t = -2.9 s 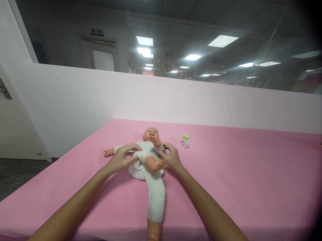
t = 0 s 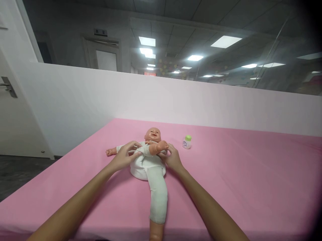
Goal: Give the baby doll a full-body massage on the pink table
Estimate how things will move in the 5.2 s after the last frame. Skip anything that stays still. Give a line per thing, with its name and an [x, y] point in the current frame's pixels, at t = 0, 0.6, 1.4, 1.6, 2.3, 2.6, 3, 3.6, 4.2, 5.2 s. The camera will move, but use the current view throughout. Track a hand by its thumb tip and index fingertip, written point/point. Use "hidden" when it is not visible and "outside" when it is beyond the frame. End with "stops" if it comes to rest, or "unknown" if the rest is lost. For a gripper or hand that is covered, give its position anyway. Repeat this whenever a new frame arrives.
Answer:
baby doll with white cloth body: [150, 164] [150, 164] [150, 164] [149, 164] [150, 164] [149, 164] [150, 164] [150, 165] [147, 166] [143, 164]
left hand: [141, 153]/[142, 149] [141, 153]/[143, 150] [142, 153]/[144, 152] [141, 152]/[143, 149] [142, 158]/[145, 158] [141, 151]/[143, 149] [140, 155]/[144, 149] [131, 166]/[138, 160] [131, 176]/[135, 175] [133, 147]/[130, 148]
right hand: [160, 152]/[160, 150] [161, 150]/[161, 148] [161, 150]/[161, 147] [159, 152]/[159, 149] [163, 148]/[162, 147] [159, 153]/[160, 150] [170, 142]/[169, 144] unknown

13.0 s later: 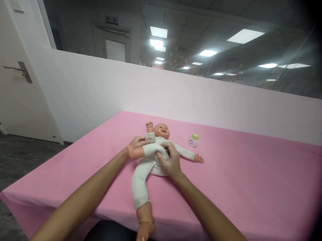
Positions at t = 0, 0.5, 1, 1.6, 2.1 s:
right hand: [160, 152]/[160, 148] [157, 159]/[157, 153] [160, 154]/[160, 149] [162, 152]/[161, 147] [163, 152]/[162, 146]

